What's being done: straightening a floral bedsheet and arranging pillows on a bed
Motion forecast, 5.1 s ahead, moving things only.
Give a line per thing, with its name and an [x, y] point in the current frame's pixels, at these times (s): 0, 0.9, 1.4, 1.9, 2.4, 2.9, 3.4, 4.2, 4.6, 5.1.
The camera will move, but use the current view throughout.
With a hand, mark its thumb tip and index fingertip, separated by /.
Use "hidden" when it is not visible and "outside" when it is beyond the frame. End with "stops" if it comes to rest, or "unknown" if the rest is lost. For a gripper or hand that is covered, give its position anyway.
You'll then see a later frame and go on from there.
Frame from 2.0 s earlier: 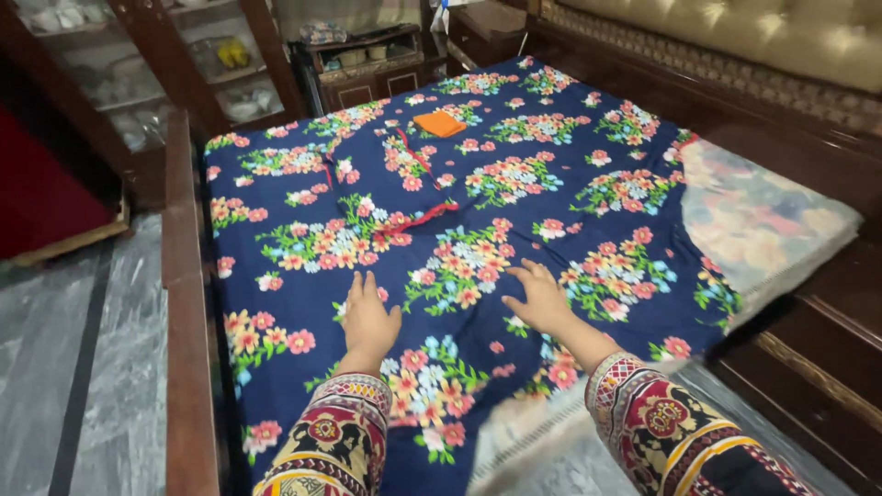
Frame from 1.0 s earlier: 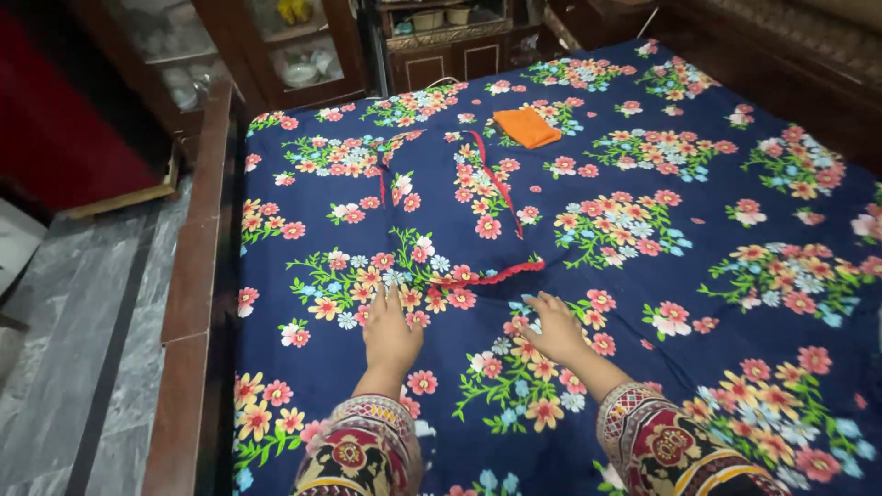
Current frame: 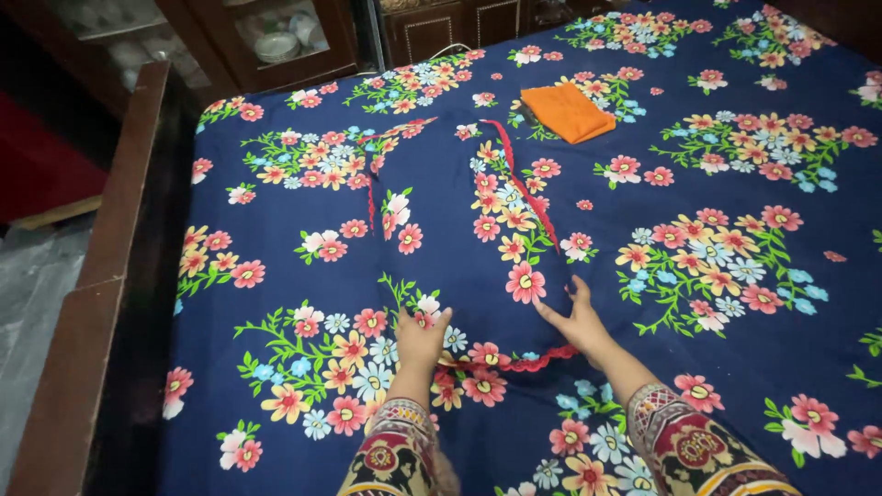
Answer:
navy floral pillow with red trim: [462, 241] [484, 299] [489, 319] [507, 381] outside outside outside hidden hidden hidden
left hand: [451, 313]/[399, 302] [429, 373]/[388, 377] [470, 367]/[417, 349] [464, 425]/[410, 413] outside/[418, 475] outside outside unknown
right hand: [540, 305]/[578, 278] [589, 407]/[609, 381] [556, 337]/[561, 345] [591, 380]/[588, 372] [664, 460]/[655, 437] outside outside unknown

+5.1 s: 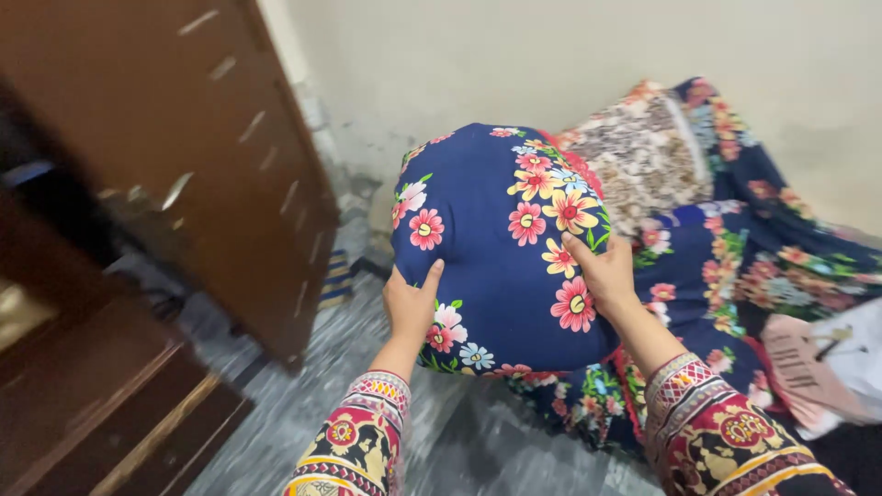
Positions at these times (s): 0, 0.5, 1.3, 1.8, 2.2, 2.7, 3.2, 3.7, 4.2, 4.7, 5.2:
navy floral pillow with red trim: [502, 248] [575, 171] [564, 214] [544, 214] [552, 203] [553, 202] [571, 191] [509, 235] hidden hidden hidden
left hand: [440, 264]/[420, 261] [508, 172]/[484, 170] [507, 219]/[488, 189] [511, 235]/[491, 207] [519, 226]/[498, 200] [520, 221]/[501, 199] [481, 278]/[464, 257] outside outside unknown
right hand: [567, 237]/[567, 230] [657, 156]/[658, 151] [609, 191]/[607, 189] [588, 216]/[596, 192] [547, 223]/[561, 177] [548, 216]/[556, 180] [514, 218]/[510, 190] [359, 410]/[333, 389] outside outside outside

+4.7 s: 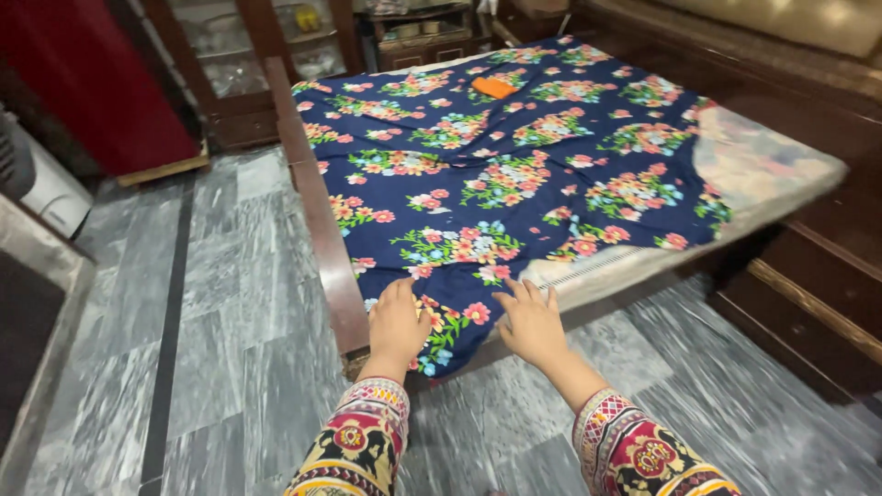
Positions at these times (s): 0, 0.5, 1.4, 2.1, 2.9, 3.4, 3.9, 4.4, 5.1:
navy floral bedsheet: [496, 165] [496, 165] [496, 165] [466, 200] [460, 209] [458, 208] [463, 209] [461, 199] [459, 148]
pale patterned mattress: [531, 186] [531, 186] [531, 186] [531, 186] [480, 217] [478, 215] [483, 217] [482, 207] [482, 162]
left hand: [428, 309]/[411, 278] [403, 270]/[387, 240] [385, 289]/[384, 261] [390, 314]/[379, 289] [384, 317]/[351, 340] [367, 327]/[364, 356] [357, 348]/[371, 358] [357, 328]/[373, 323] [306, 285]/[331, 281]
right hand: [498, 325]/[497, 293] [455, 284]/[453, 256] [409, 300]/[411, 283] [437, 322]/[480, 303] [438, 308]/[443, 316] [442, 305]/[448, 312] [468, 303]/[455, 311] [469, 294]/[456, 300] [459, 229]/[441, 238]

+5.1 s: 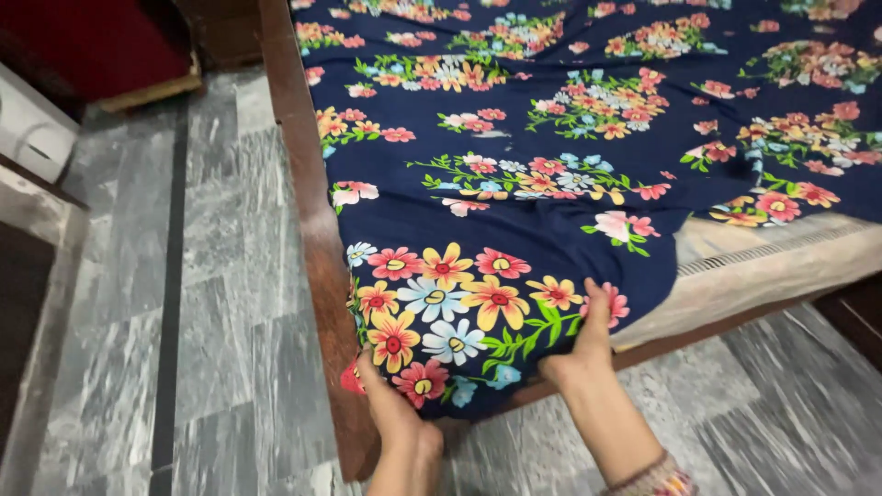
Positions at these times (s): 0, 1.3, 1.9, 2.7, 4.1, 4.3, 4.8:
navy floral bedsheet: [565, 124] [598, 113] [588, 128] [590, 103] [595, 142] [586, 146] [580, 149]
pale patterned mattress: [593, 145] [645, 142] [630, 152] [640, 137] [649, 194] [639, 198] [627, 197]
left hand: [365, 349]/[396, 333] [353, 284]/[328, 294] [379, 348]/[384, 361] [357, 300]/[338, 271] [393, 381]/[376, 341] [372, 346]/[360, 327] [377, 353]/[341, 360]
right hand: [591, 279]/[551, 279] [560, 315]/[521, 305] [563, 347]/[512, 334] [541, 298]/[516, 289] [482, 362]/[489, 353] [468, 366]/[474, 358] [467, 366]/[469, 379]

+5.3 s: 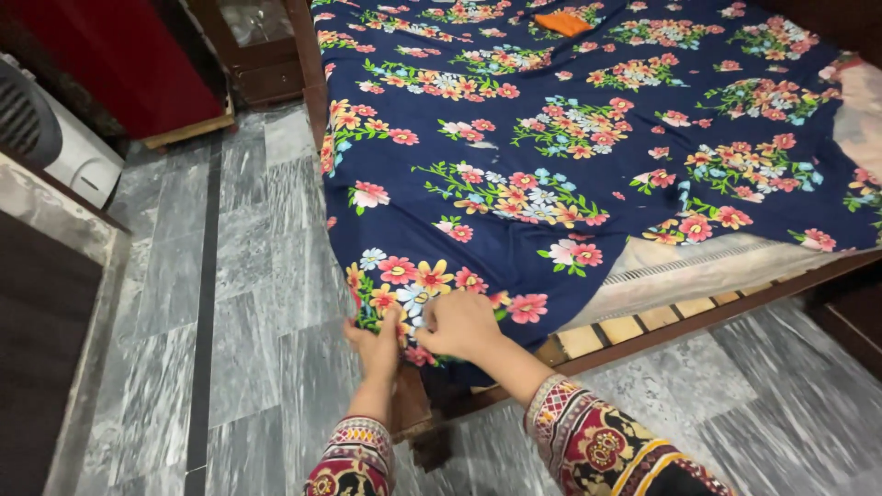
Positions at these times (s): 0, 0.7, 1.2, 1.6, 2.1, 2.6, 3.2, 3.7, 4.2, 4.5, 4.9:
navy floral bedsheet: [572, 138] [496, 124] [495, 113] [492, 102] [490, 102] [592, 155] stops
pale patterned mattress: [599, 158] [512, 139] [509, 128] [504, 111] [500, 111] [606, 167] stops
left hand: [396, 310]/[345, 320] [374, 258]/[352, 230] [378, 213]/[358, 176] [372, 181]/[357, 142] [361, 155]/[351, 116] [355, 128]/[361, 85] [368, 109]/[384, 69] [361, 90]/[377, 64] [357, 81]/[377, 63] [359, 82]/[380, 63] [355, 75]/[382, 58]
right hand: [422, 335]/[437, 329] [377, 245]/[400, 215] [384, 220]/[413, 191] [371, 198]/[410, 172] [376, 177]/[409, 147] [378, 134]/[409, 122] [371, 108]/[404, 96] [375, 83]/[401, 79] [383, 80]/[408, 79] [385, 82]/[411, 81] [374, 69]/[405, 67]

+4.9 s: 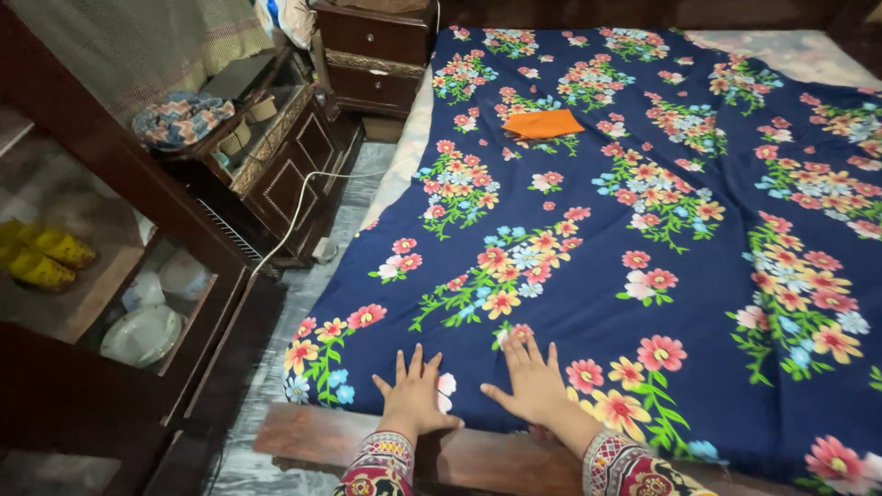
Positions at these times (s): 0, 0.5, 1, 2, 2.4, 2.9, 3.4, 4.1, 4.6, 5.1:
navy floral bedsheet: [627, 227] [627, 227] [627, 227] [573, 270] [564, 276] [592, 284] [628, 300] [630, 307] [630, 302] [643, 318]
pale patterned mattress: [634, 227] [634, 227] [634, 227] [548, 269] [531, 280] [562, 294] [602, 312] [610, 326] stops
left hand: [459, 431]/[435, 354] [384, 366]/[356, 340] [353, 345]/[326, 327] [326, 335]/[360, 350] [332, 309]/[359, 329] [338, 302]/[371, 330] [349, 325]/[375, 361] [382, 342]/[364, 311] [396, 348]/[386, 348] [401, 366]/[399, 337]
right hand: [483, 389]/[509, 337] [429, 387]/[449, 335] [424, 374]/[449, 330] [422, 382]/[441, 362] [377, 452]/[389, 377] [442, 409]/[420, 375] [463, 459]/[436, 418] [471, 396]/[484, 380] [495, 386]/[501, 386] [471, 390]/[497, 363]

